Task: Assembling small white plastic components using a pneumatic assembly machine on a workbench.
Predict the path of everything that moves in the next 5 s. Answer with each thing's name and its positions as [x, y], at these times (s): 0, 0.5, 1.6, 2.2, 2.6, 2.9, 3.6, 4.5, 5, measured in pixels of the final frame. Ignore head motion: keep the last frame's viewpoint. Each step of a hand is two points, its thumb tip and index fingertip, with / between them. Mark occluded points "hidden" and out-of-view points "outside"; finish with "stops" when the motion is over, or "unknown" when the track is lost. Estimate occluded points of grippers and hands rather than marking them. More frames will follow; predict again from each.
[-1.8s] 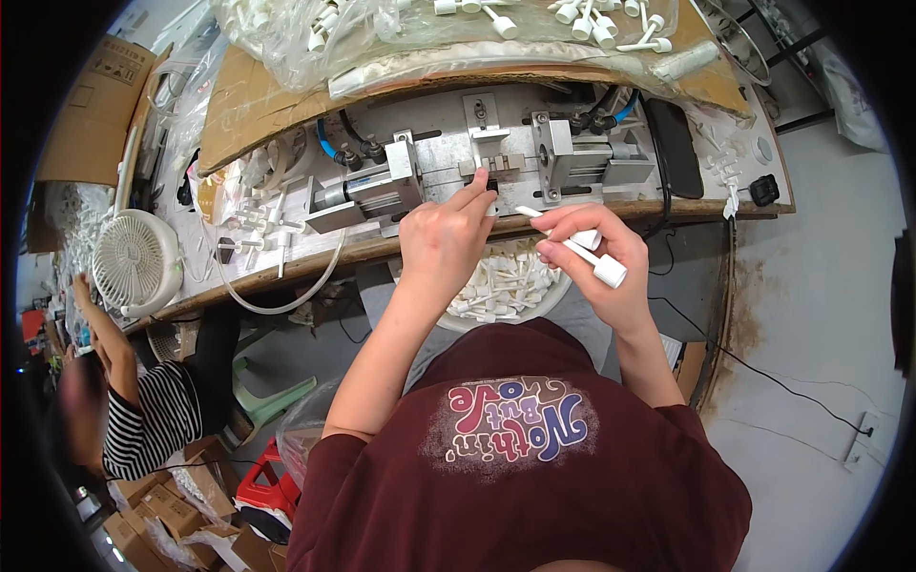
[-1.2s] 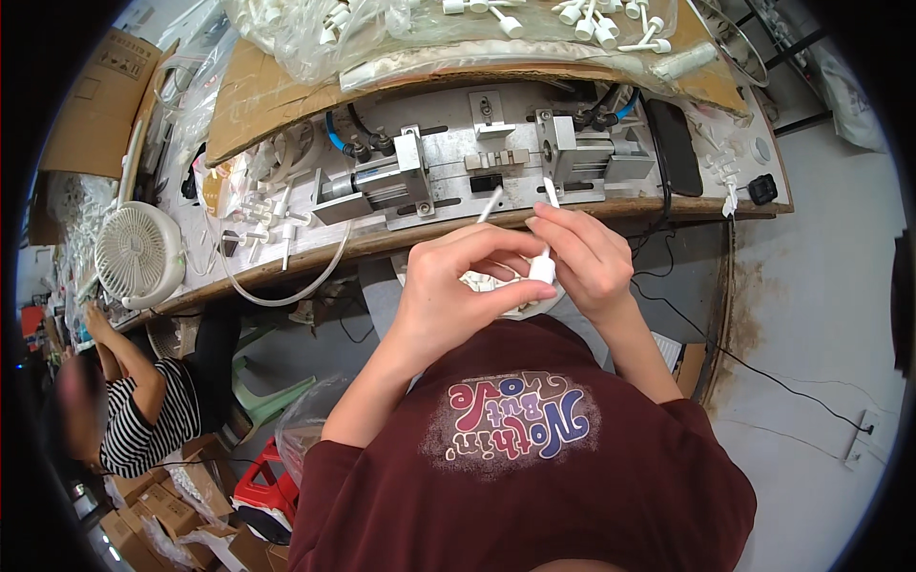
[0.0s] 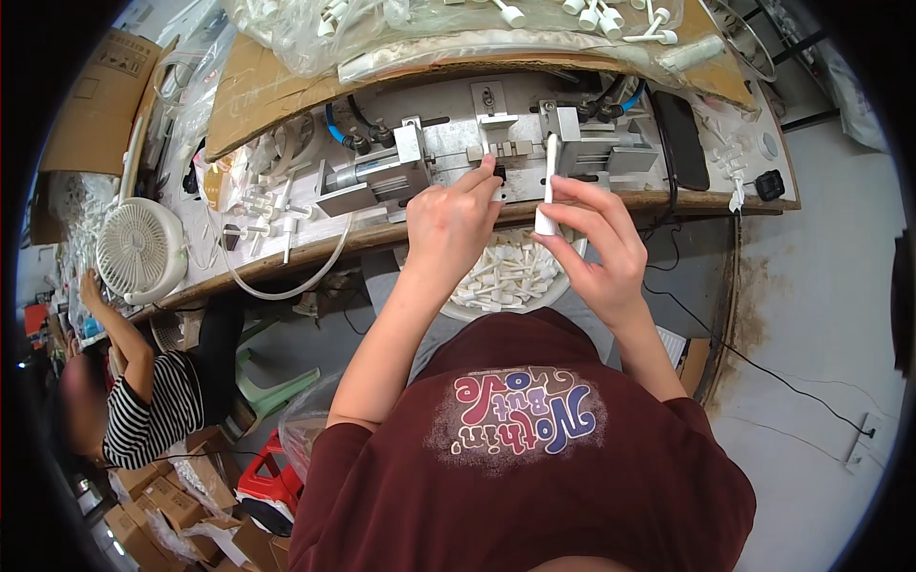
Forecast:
white plastic stem with cap: [548, 189] [492, 171] hidden hidden hidden hidden hidden hidden hidden
white plastic stem with cap: hidden hidden hidden hidden hidden hidden [470, 135] [477, 191] [488, 156]
white plastic stem with cap: hidden hidden hidden hidden hidden hidden [493, 145] [562, 204] [555, 221]
white plastic stem with cap: hidden hidden hidden hidden hidden hidden [517, 121] [590, 188] [583, 201]
left hand: [496, 204]/[496, 184] [511, 295]/[513, 275] [499, 297]/[503, 270] [499, 299]/[507, 276] [499, 299]/[506, 276] [498, 299]/[506, 275] [479, 226]/[456, 166] [492, 230]/[482, 198] [497, 204]/[498, 180]
right hand: [543, 237]/[549, 212] [506, 215]/[501, 196] outside [507, 19]/outside [508, 15]/outside [512, 1]/outside [506, 154]/[510, 171] [566, 192]/[551, 206] [557, 206]/[543, 222]

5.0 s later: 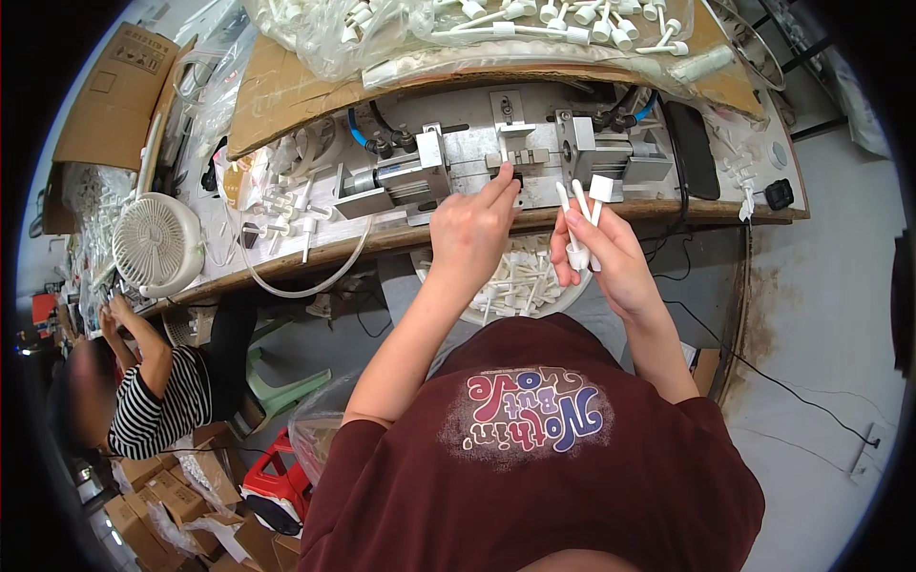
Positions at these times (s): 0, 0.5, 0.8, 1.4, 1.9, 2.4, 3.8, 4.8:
white plastic stem with cap: [505, 163] [505, 158] [507, 186] hidden hidden hidden hidden hidden
white plastic stem with cap: [570, 227] [576, 224] [565, 225] [505, 168] [505, 163] [514, 184] hidden hidden
white plastic stem with cap: [597, 209] [605, 205] [597, 207] [600, 204] [594, 213] [535, 229] hidden hidden
white plastic stem with cap: [584, 209] [592, 211] [585, 218] [594, 247] hidden hidden [528, 189] [505, 152]
left hand: [513, 211]/[514, 187] [514, 210]/[514, 188] [544, 268]/[560, 231] [512, 220]/[514, 199] [508, 212]/[512, 193] [528, 236]/[536, 218] [520, 237]/[521, 211] [506, 211]/[509, 191]
right hand: [572, 213]/[558, 228] [585, 203]/[565, 218] [576, 207]/[555, 214] [590, 201]/[569, 213] [573, 221]/[561, 229] [559, 231]/[552, 208] [564, 130]/[551, 113] [498, 20]/outside

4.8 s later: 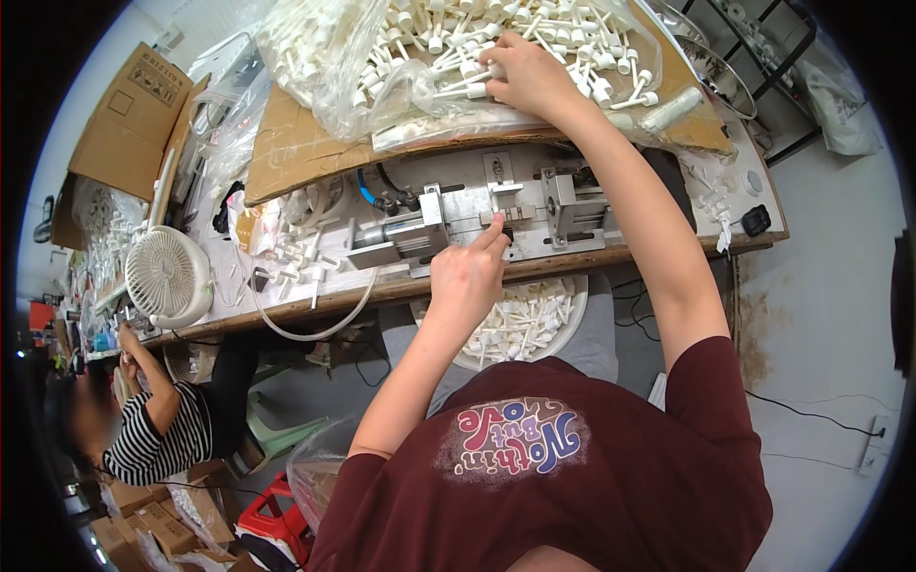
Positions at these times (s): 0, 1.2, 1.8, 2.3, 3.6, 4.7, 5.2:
white plastic stem with cap: [487, 71] [515, 239] [497, 218] [496, 218] hidden hidden hidden
white plastic stem with cap: hidden [545, 269] [570, 279] [576, 285] [496, 216] hidden hidden
white plastic stem with cap: hidden [552, 277] [581, 274] [587, 277] [574, 246] [496, 220] [499, 240]
left hand: [498, 262]/[501, 245] [512, 281]/[517, 251] [508, 260]/[506, 241] [511, 269]/[507, 244] [500, 260]/[502, 245] [518, 339]/[516, 310] [518, 361]/[516, 331]
right hand: [489, 84]/[483, 63] [533, 282]/[521, 281] [565, 261]/[569, 247] [561, 264]/[584, 242] [555, 282]/[562, 247] [505, 262]/[503, 244] [516, 170]/[521, 137]

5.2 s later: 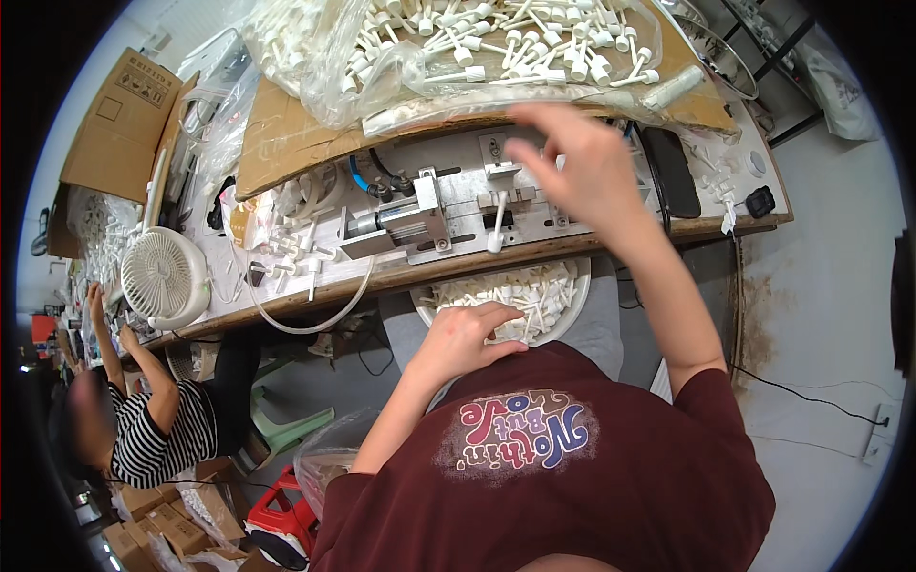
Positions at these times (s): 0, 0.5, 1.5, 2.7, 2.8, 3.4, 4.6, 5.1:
left hand: [521, 348]/[519, 316] [521, 351]/[515, 322] [522, 348]/[514, 324] [524, 346]/[519, 323] [524, 345]/[519, 322] [525, 344]/[521, 322] [516, 345]/[525, 329] [521, 348]/[549, 328]
right hand: [514, 150]/[519, 116] [537, 70]/[499, 33] [488, 67]/[483, 44] [509, 49]/[514, 31] [517, 48]/[524, 32] [518, 38]/[517, 41] [505, 59]/[509, 54] [513, 58]/[515, 53]

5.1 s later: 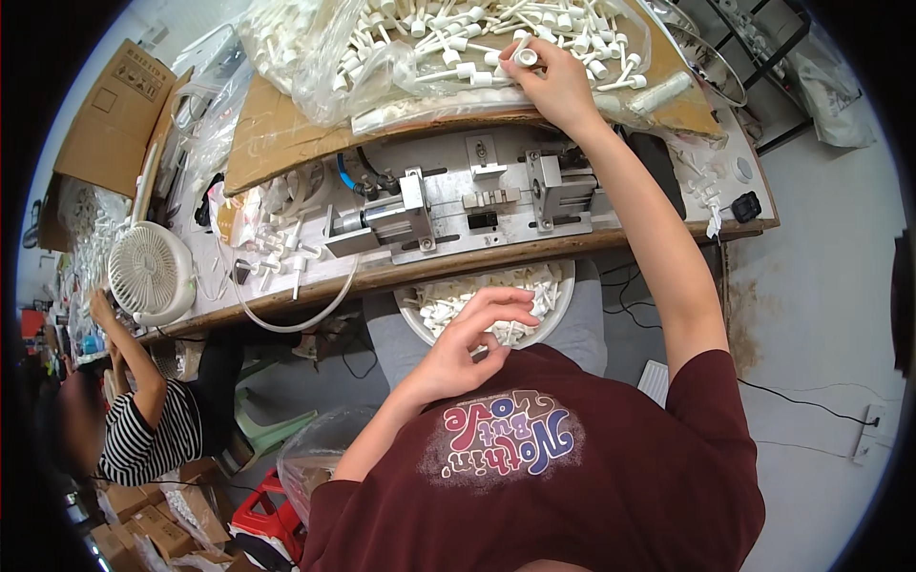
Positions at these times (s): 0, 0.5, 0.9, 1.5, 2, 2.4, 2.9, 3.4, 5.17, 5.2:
white plastic stem with cap: [525, 57] [550, 43] [556, 84] [511, 264] [518, 259] [556, 226] [520, 229] [480, 206] hidden hidden
white plastic stem with cap: hidden [518, 46] [509, 102] [492, 279] [496, 286] [476, 286] [464, 281] [453, 279] stops
white plastic stem with cap: hidden hidden [490, 122] [482, 196] [476, 245] [472, 277] [452, 275] [437, 271] stops
left hand: [505, 347]/[532, 327] [506, 345]/[534, 315] [498, 323]/[502, 282] [501, 299]/[509, 274] [496, 298]/[509, 277] [479, 297]/[490, 289] [463, 286]/[478, 291] [449, 281]/[467, 283] [446, 266]/[468, 264] [451, 267]/[473, 265]
right hand: [502, 62]/[505, 57] [519, 44]/[517, 38] [524, 96]/[509, 91] [492, 292]/[493, 287] [502, 277]/[502, 274] [541, 232]/[529, 215] [513, 261]/[514, 232] [491, 252]/[486, 235] [487, 316]/[473, 290] [487, 317]/[473, 294]

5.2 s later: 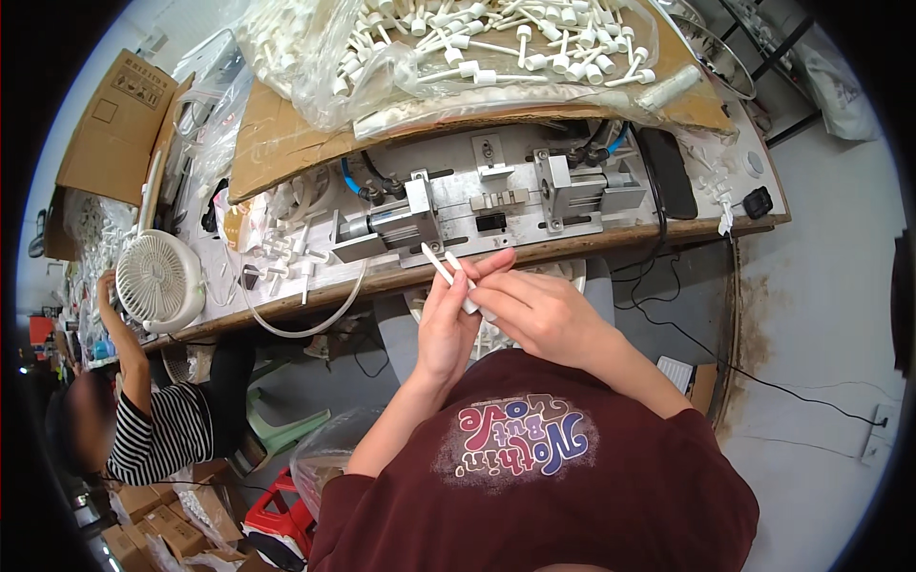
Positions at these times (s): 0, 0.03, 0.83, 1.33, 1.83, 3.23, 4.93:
white plastic stem with cap: [464, 279] [464, 278] [488, 203] [486, 197] [490, 204] hidden hidden
white plastic stem with cap: [445, 275] [445, 274] [451, 262] [466, 253] [463, 256] [483, 203] hidden
left hand: [454, 270]/[476, 268] [459, 272]/[481, 269] [472, 295]/[451, 236] [472, 297]/[456, 260] [473, 294]/[464, 264] [491, 252]/[492, 233] [516, 342]/[526, 302]
right hand: [496, 320]/[482, 295] [496, 322]/[482, 299] [505, 257]/[504, 248] [508, 245]/[501, 236] [508, 254]/[503, 242] [530, 324]/[526, 318] [509, 71]/[509, 54]

